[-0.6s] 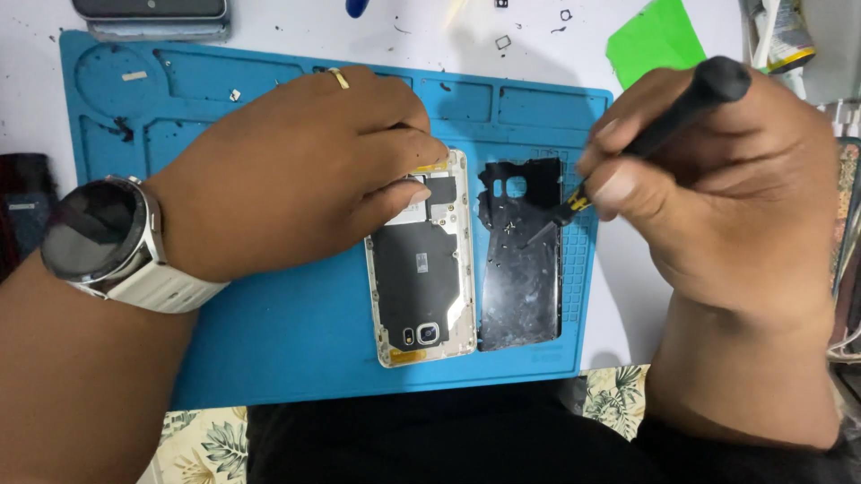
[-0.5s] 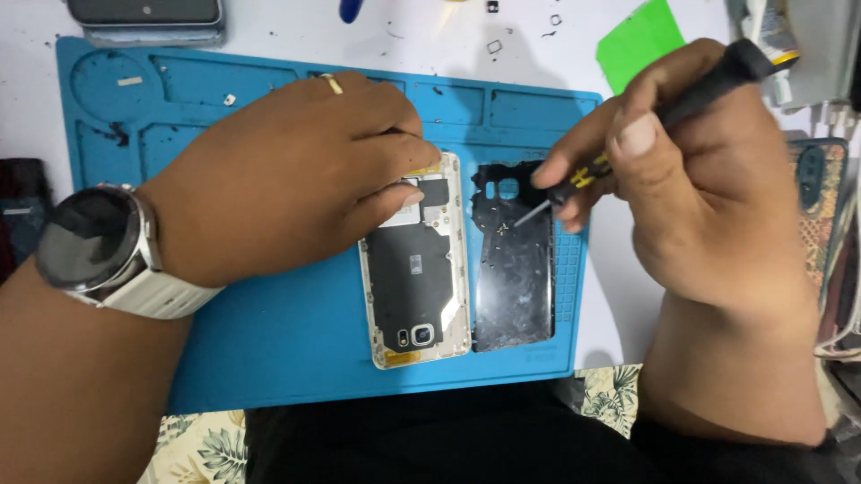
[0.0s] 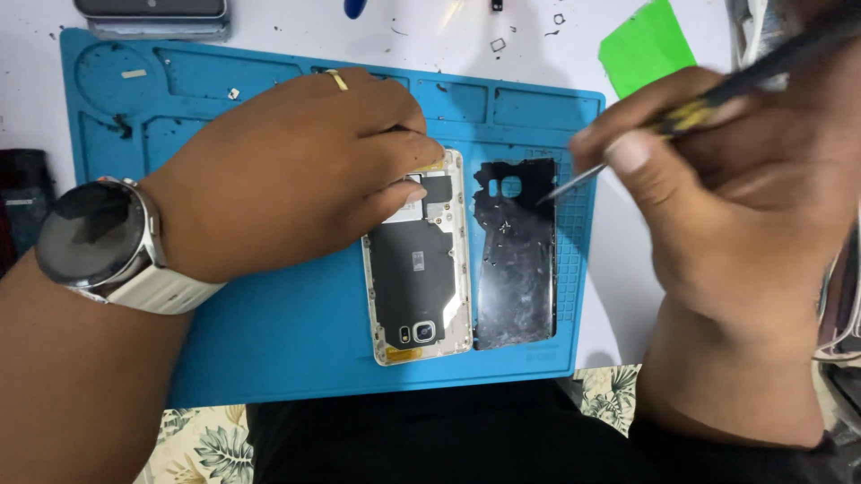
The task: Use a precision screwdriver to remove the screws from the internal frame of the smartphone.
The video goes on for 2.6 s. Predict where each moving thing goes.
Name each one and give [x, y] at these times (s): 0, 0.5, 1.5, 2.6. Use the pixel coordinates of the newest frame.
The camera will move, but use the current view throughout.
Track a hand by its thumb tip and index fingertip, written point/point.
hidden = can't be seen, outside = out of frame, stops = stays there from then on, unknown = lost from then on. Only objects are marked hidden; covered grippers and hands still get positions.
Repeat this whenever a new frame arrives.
black and yellow precision screwdriver: [713, 101] [535, 139] [547, 157] [532, 222]
right hand: [616, 133]/outside [520, 141]/[518, 133] [543, 183]/[554, 189] [487, 248]/[555, 170]

